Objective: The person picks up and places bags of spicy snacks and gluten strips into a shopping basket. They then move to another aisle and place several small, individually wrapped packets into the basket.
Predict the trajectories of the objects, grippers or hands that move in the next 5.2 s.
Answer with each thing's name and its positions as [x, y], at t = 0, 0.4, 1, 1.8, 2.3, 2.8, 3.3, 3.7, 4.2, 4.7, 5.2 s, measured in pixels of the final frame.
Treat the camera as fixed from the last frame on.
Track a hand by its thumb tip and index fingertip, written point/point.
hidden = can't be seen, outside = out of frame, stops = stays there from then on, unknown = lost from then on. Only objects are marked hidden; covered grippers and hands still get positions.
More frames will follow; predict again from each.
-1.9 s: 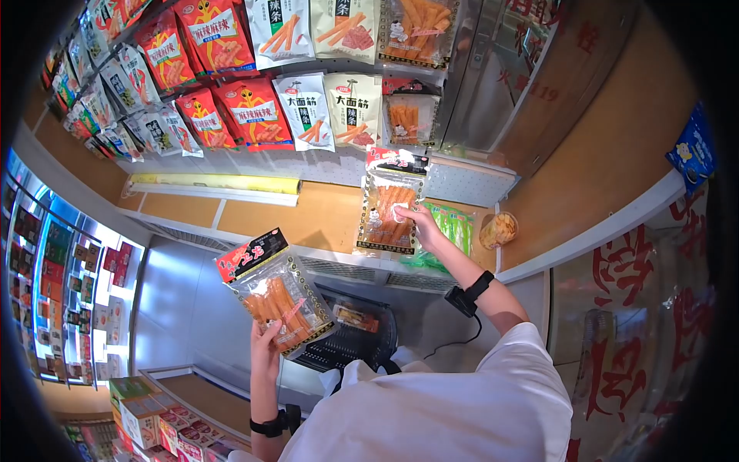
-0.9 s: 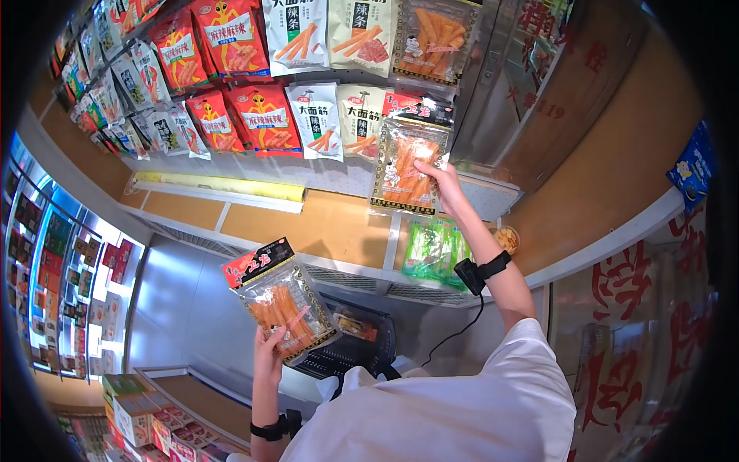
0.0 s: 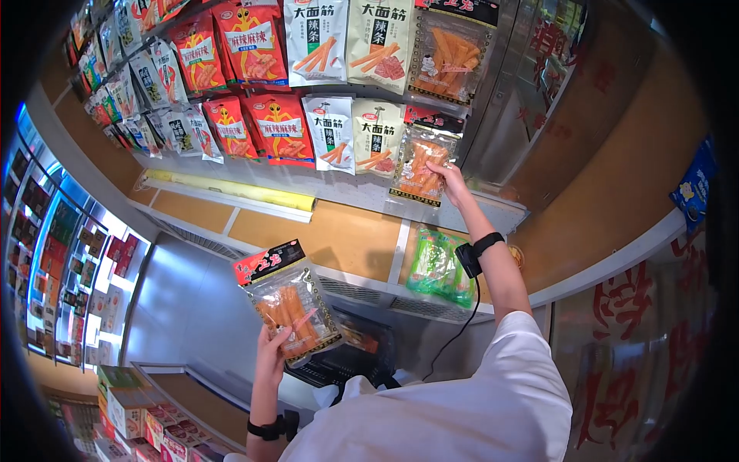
clear bag of spicy strips with red-black top: [286, 303] [287, 304] [359, 278] [425, 171] [425, 168] [433, 148] stops
black wheeled shopping basket: [346, 352] [346, 352] [346, 352] [346, 352] [346, 352] [346, 352] [346, 352] [346, 352] [334, 347] [317, 343] [311, 388]
left hand: [288, 329]/[281, 315] [285, 329]/[277, 312] [325, 312]/[322, 296] [270, 331]/[277, 326] [266, 336]/[273, 332] [269, 352]/[275, 347] [251, 360]/[257, 357] [258, 352]/[258, 352] [276, 330]/[268, 326] [275, 347]/[272, 344] [331, 410]/[326, 395]
right hand: [430, 164]/[429, 167] [454, 179]/[466, 183] [381, 286]/[375, 285] [438, 185]/[434, 178] [437, 178]/[432, 173] [443, 177]/[445, 178] [426, 292]/[426, 294] [393, 348]/[392, 351] [376, 376]/[376, 379] [315, 367]/[315, 353] [351, 391]/[346, 388]

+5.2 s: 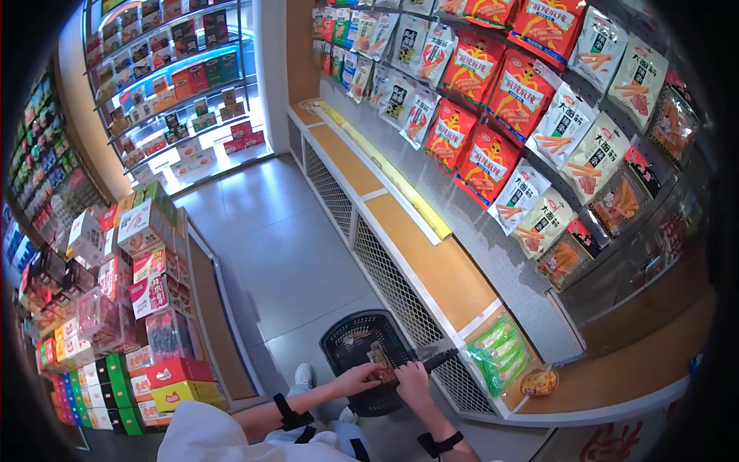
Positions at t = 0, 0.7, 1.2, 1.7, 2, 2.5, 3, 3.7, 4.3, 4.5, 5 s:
black wheeled shopping basket: [369, 356] [323, 419] hidden hidden hidden outside outside outside outside hidden hidden
left hand: [379, 383]/[385, 368] outside/[189, 461] outside [104, 434]/[105, 431] [91, 429]/[93, 426] [76, 426]/[77, 422] unknown
right hand: [400, 381]/[398, 376] [346, 456]/[351, 449] [208, 446]/[211, 440] [165, 421]/[168, 415] [153, 421]/[156, 416] outside outside unknown

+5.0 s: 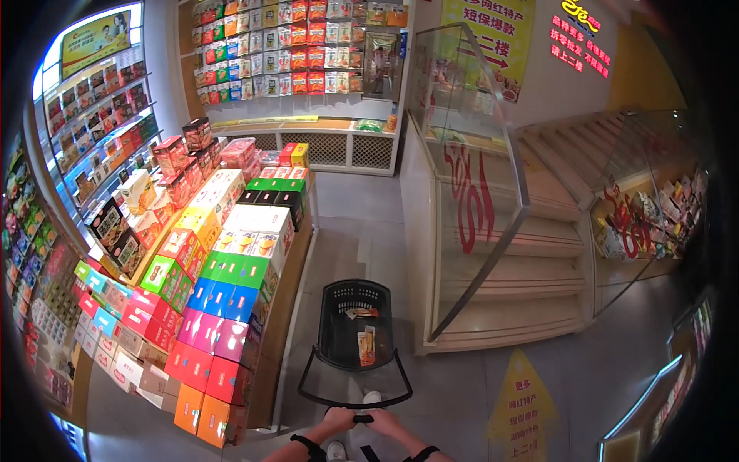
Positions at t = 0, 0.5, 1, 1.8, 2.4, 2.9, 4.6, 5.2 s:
black wheeled shopping basket: [356, 326] [414, 419] outside hidden hidden hidden hidden hidden
left hand: [354, 423]/[349, 421] outside outside outside unknown
right hand: [365, 424]/[368, 417] outside unknown

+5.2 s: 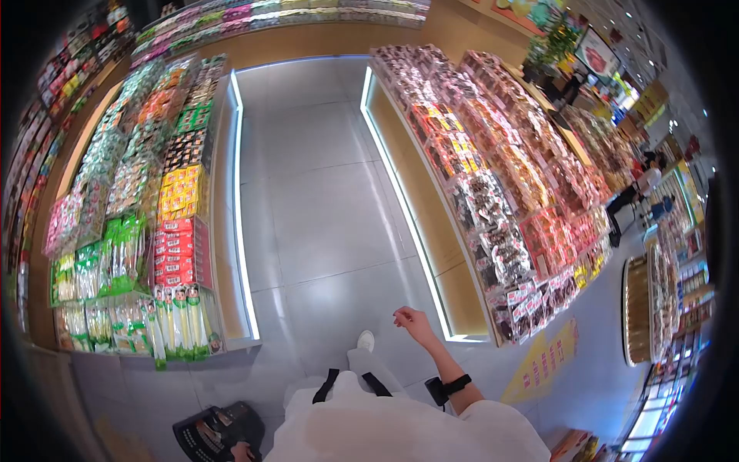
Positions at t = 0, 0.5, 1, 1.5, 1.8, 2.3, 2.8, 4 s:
black wheeled shopping basket: [218, 433] [242, 392] [237, 346] [274, 251] [284, 188] [267, 161] [264, 117] [250, 63]
left hand: [245, 442]/[247, 448] [286, 392]/[284, 396] [289, 333]/[287, 335] [314, 240]/[315, 239] [311, 179]/[310, 179] [279, 151]/[280, 151] [277, 113]/[278, 112] [259, 59]/[260, 61]
right hand: [398, 315]/[396, 317] [379, 212]/[378, 217] [343, 139]/[343, 144] [346, 91]/[346, 95] [336, 78]/[336, 81] [312, 47]/[312, 50] [289, 35]/[290, 38] [238, 27]/[238, 29]

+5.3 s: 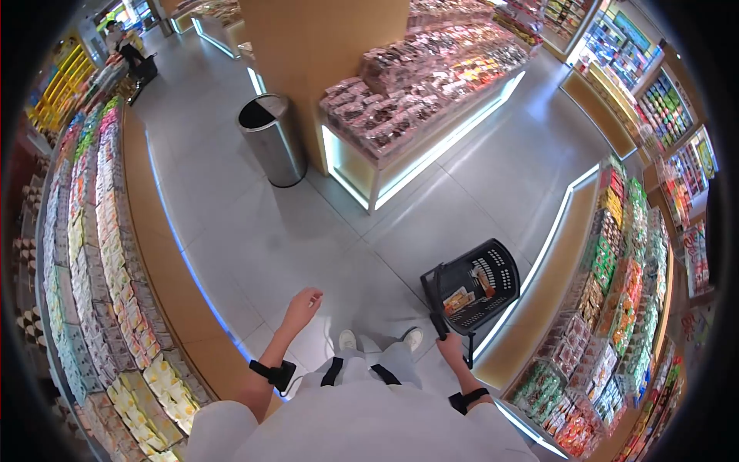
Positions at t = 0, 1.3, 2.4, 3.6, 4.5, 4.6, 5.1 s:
black wheeled shopping basket: [472, 288] [316, 238] [227, 161] [210, 98] [216, 75] [215, 72] [220, 74]
left hand: [322, 303]/[322, 297] [148, 180]/[150, 181] [164, 92]/[166, 94] [217, 31]/[218, 32] [213, 37]/[213, 38] [211, 39]/[210, 41] [216, 46]/[216, 48]
right hand: [437, 339]/[442, 340] [270, 226]/[283, 228] [188, 143]/[188, 145] [190, 72]/[188, 75] [201, 46]/[201, 49] [200, 46]/[200, 49] [193, 48]/[193, 50]

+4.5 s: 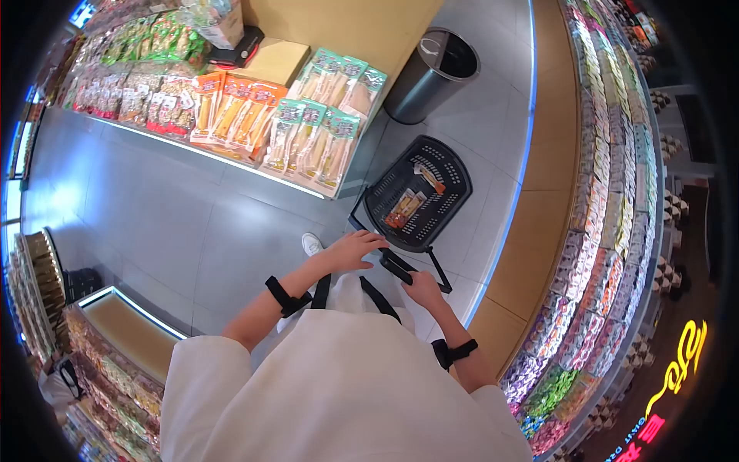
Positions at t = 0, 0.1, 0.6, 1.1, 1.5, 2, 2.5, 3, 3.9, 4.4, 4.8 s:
black wheeled shopping basket: [418, 194] [420, 196] [407, 194] [400, 188] [408, 181] [400, 179] [401, 185] stops
small orange-topped snack packet: [409, 211] [409, 211] [409, 211] [409, 211] [409, 211] [409, 211] [409, 211] [398, 202] [386, 197] [385, 191] [384, 191]
left hand: [370, 262]/[386, 243] [371, 274]/[390, 255] [361, 264]/[363, 257] [356, 237]/[356, 231] [365, 229]/[365, 218] [369, 202]/[366, 195] [366, 185]/[360, 171] [363, 181]/[362, 170] [386, 174]/[369, 175] [384, 177]/[385, 179] [381, 176]/[381, 180]
right hand: [403, 284]/[407, 280] [403, 288]/[407, 284] [415, 310]/[417, 304] [413, 274]/[419, 268] [477, 171]/[484, 169] [450, 154]/[454, 154] [412, 183]/[413, 183] [404, 179]/[404, 179] [402, 194]/[398, 192] [401, 181]/[398, 183] [417, 166]/[417, 165]

